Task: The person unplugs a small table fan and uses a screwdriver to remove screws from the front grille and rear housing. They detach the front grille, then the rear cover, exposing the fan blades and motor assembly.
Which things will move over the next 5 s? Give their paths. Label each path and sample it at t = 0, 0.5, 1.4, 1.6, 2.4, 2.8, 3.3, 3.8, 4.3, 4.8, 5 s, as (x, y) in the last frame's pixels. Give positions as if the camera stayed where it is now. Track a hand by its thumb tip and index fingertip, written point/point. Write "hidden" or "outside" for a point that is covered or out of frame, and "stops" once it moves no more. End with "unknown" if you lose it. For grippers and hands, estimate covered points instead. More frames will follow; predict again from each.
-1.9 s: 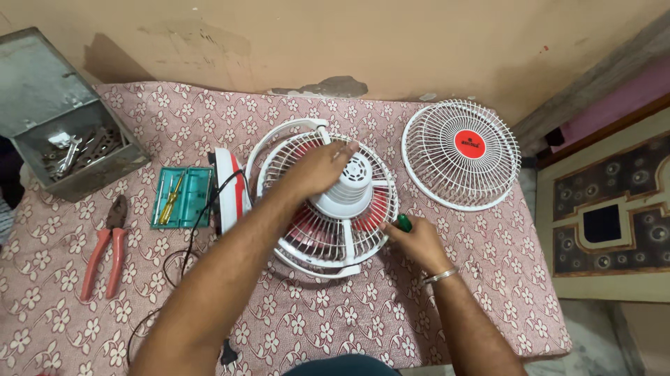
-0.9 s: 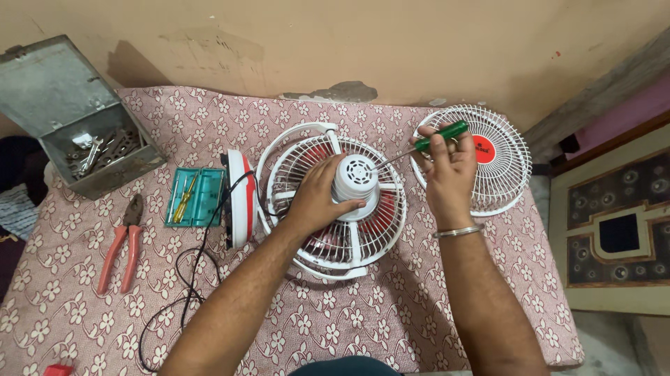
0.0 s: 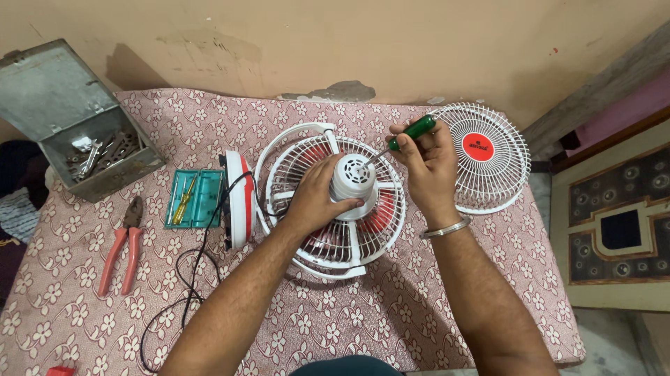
left hand: (359, 206)/(341, 154) (363, 208)/(341, 154) (368, 164)/(374, 149) (366, 162)/(374, 154) (357, 208)/(347, 148) (355, 208)/(348, 152) stops
right hand: (404, 136)/(414, 127) (384, 138)/(401, 130) (384, 139)/(406, 112) (382, 140)/(404, 110) (411, 127)/(423, 97) (405, 132)/(423, 110) (393, 141)/(421, 111) (390, 143)/(408, 110) (395, 134)/(408, 110) (397, 133)/(412, 114) (399, 135)/(412, 115)

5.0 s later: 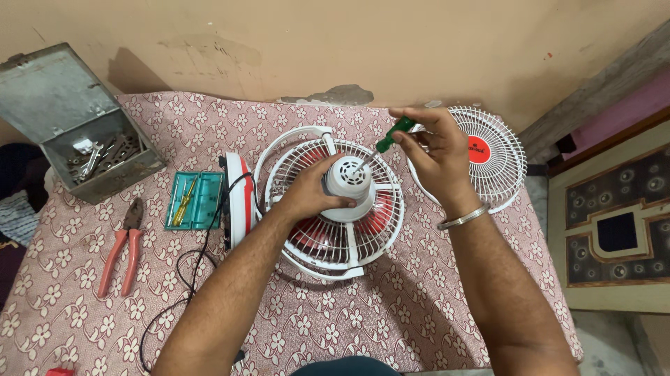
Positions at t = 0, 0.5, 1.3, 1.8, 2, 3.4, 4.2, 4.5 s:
left hand: (354, 209)/(343, 153) (354, 208)/(343, 152) (354, 209)/(342, 153) (358, 196)/(346, 144) (365, 169)/(372, 151) (364, 167)/(368, 159) (361, 173)/(366, 157) (352, 176)/(361, 160)

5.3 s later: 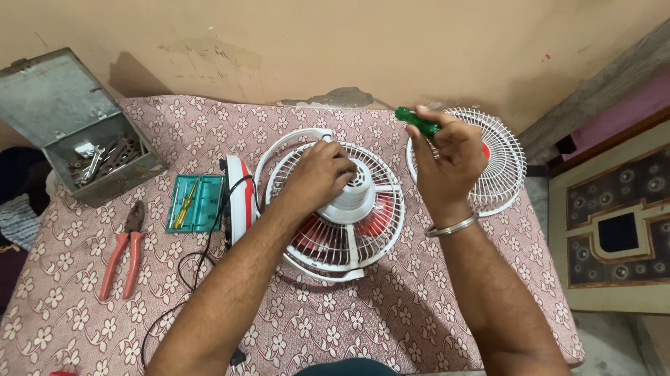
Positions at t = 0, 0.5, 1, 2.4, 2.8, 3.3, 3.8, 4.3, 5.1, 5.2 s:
green-handled screwdriver: (404, 114) (409, 136) (391, 160) (475, 186) (471, 179) (473, 178) (472, 190) (471, 202) (416, 200) (417, 200)
white plastic motor cover: (350, 190) (350, 190) (350, 190) (349, 184) (350, 185) (350, 185) (349, 184) (348, 183) (338, 149) (328, 145)
white front grille with red badge: (467, 162) (467, 162) (467, 162) (466, 157) (465, 152) (462, 146) stops
left hand: (355, 178)/(352, 171) (355, 177)/(351, 170) (346, 163)/(348, 155) (355, 209)/(351, 152) (356, 209)/(349, 147) (355, 208)/(344, 147) (355, 208)/(344, 146) (354, 210)/(340, 144) (339, 164)/(319, 124) (320, 149)/(308, 122)
right hand: (414, 127)/(440, 131) (400, 135)/(403, 122) (379, 162)/(379, 149) (467, 182)/(474, 183) (463, 175)/(471, 174) (463, 173)/(466, 173) (451, 217)/(445, 213) (456, 201)/(458, 194) (411, 173)/(403, 167) (414, 173)/(404, 168)

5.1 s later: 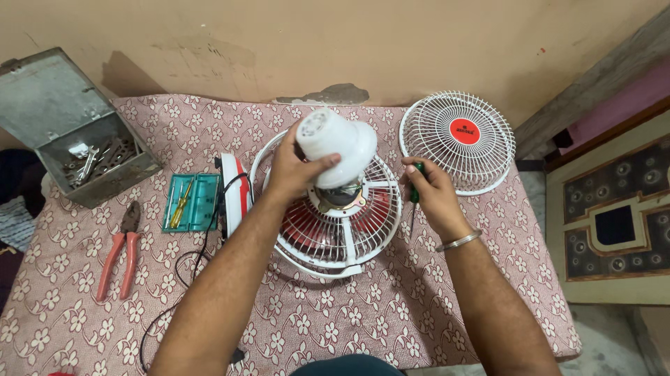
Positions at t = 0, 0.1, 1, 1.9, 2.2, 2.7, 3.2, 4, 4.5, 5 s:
green-handled screwdriver: (415, 196) (415, 196) (433, 183) (507, 214) (500, 224) (521, 233) (528, 233) (519, 226) (526, 191) (412, 189)
white plastic motor cover: (336, 145) (326, 141) (354, 154) (460, 209) (460, 223) (485, 241) (492, 242) (483, 232) stops
left hand: (337, 161)/(317, 121) (318, 145)/(305, 119) (343, 160)/(338, 138) (288, 137)/(308, 133) (289, 139)/(306, 133) (286, 140)/(304, 135) (286, 141)/(304, 136) (291, 147)/(304, 141) (316, 173)/(310, 156) (334, 212)/(317, 179)
right hand: (410, 169)/(401, 163) (412, 169)/(403, 165) (403, 173)/(419, 147) (488, 209)/(489, 221) (484, 221)/(490, 229) (506, 238)/(517, 246) (512, 238)/(521, 242) (501, 229)/(509, 235) (526, 187)/(517, 182) (431, 186)/(433, 173)

